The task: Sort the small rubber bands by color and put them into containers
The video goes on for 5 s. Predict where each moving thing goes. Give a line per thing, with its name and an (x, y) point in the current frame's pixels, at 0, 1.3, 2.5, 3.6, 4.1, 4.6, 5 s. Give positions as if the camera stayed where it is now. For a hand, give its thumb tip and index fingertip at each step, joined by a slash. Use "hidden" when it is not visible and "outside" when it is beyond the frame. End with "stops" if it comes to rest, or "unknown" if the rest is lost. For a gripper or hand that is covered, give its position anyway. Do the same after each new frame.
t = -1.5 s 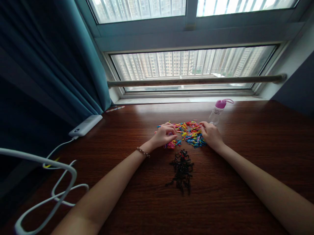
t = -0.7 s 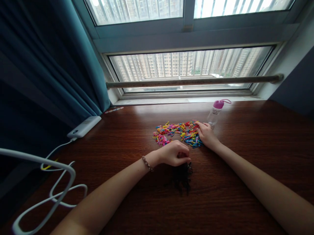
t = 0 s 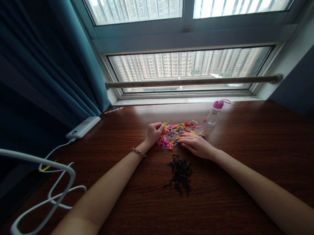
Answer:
left hand: (166, 124)/(165, 133) (168, 126)/(167, 134) (169, 128)/(170, 129) (162, 128)/(168, 126) (166, 123)/(162, 122) (186, 152)/(186, 152) (187, 158)/(191, 155)
right hand: (184, 146)/(177, 144) (196, 125)/(197, 124) (193, 132)/(187, 130) (195, 124)/(194, 135) (181, 144)/(183, 156) (203, 119)/(203, 128) (200, 130)/(202, 131)

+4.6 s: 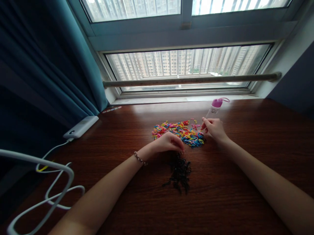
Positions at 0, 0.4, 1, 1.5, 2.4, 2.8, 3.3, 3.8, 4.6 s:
black rubber band: hidden hidden hidden (199, 131) (190, 141) (183, 155) hidden hidden hidden
left hand: (184, 151)/(185, 151) (186, 157)/(189, 154) (178, 137)/(178, 138) (176, 130)/(176, 130) (176, 129)/(175, 128) (176, 129)/(175, 129) (181, 142)/(180, 143) (174, 139)/(174, 139) (172, 135)/(172, 134)
right hand: (202, 118)/(202, 127) (199, 129)/(201, 130) (198, 130)/(200, 126) (200, 133)/(200, 132) (191, 139)/(188, 138) (184, 153)/(181, 152) (208, 137)/(206, 137) (204, 137)/(203, 138) (201, 134)/(198, 134)

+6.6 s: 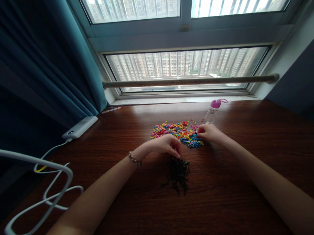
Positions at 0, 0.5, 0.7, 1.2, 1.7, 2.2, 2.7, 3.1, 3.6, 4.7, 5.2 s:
left hand: (181, 158)/(180, 156) (165, 129)/(164, 130) (162, 131)/(163, 131) (157, 130)/(158, 130) (160, 135)/(159, 127) (157, 130)/(158, 128) (156, 129)/(158, 127) (158, 132)/(161, 130) (154, 134)/(162, 132) (158, 130)/(159, 130) (158, 130)/(158, 130)
right hand: (199, 135)/(198, 136) (197, 134)/(195, 134) (197, 134)/(195, 134) (192, 132)/(192, 134) (184, 147)/(186, 148) (186, 136)/(187, 138) (189, 133)/(189, 136) (190, 134)/(190, 136) (193, 132)/(192, 135) (195, 130)/(193, 129) (193, 129)/(193, 129)

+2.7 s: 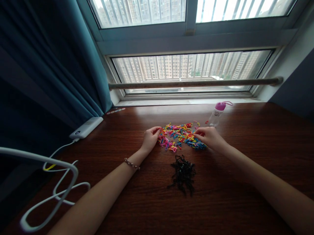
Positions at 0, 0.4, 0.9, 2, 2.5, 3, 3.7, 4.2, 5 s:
black rubber band: hidden hidden hidden hidden hidden (198, 125) (194, 136) (194, 159) (194, 159)
left hand: (161, 130)/(163, 128) (163, 133)/(166, 131) (159, 135)/(167, 133) (164, 131)/(164, 131) (163, 131)/(163, 131) (171, 136)/(171, 137) (163, 133)/(163, 129) (163, 134)/(161, 133) (165, 132)/(164, 128)
right hand: (195, 134)/(194, 137) (195, 135)/(195, 137) (198, 133)/(197, 136) (199, 132)/(197, 131) (198, 130)/(198, 130) (198, 127)/(197, 131) (196, 138)/(192, 137) (203, 135)/(202, 135) (203, 136)/(203, 135)

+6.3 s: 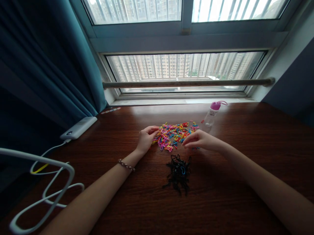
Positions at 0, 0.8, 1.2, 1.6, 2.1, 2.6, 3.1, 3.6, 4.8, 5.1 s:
left hand: (160, 131)/(159, 129) (165, 136)/(165, 139) (161, 133)/(163, 131) (172, 152)/(175, 149) (171, 147)/(179, 142) (177, 155)/(184, 145) (178, 157)/(186, 147) (177, 155)/(182, 142) (180, 157)/(186, 145) (181, 153)/(182, 137)
right hand: (186, 147)/(184, 146) (193, 130)/(194, 135) (187, 142)/(186, 141) (190, 131)/(188, 131) (182, 144)/(181, 144) (194, 138)/(192, 140) (192, 144)/(191, 144) (192, 137)/(192, 137) (194, 133)/(189, 133) (196, 131)/(190, 130)

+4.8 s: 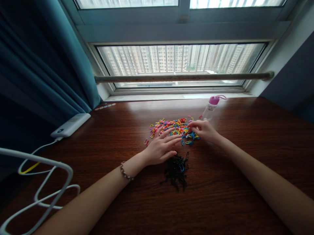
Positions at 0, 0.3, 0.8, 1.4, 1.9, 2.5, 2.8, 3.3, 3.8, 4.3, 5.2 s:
left hand: (177, 154)/(184, 141) (178, 150)/(179, 133) (176, 147)/(176, 134) (172, 142)/(174, 135) (170, 145)/(170, 147) (172, 154)/(169, 155) (172, 152)/(170, 153) (171, 146)/(172, 145) (171, 143)/(172, 142) (171, 149)/(168, 148) (161, 131)/(162, 134)
right hand: (192, 128)/(187, 129) (194, 126)/(188, 126) (191, 128)/(188, 128) (183, 133)/(185, 127) (190, 126)/(193, 128) (192, 126)/(192, 124) (191, 127)/(191, 125) (187, 128)/(188, 126) (183, 134)/(182, 133) (199, 130)/(196, 130) (193, 129)/(193, 130)

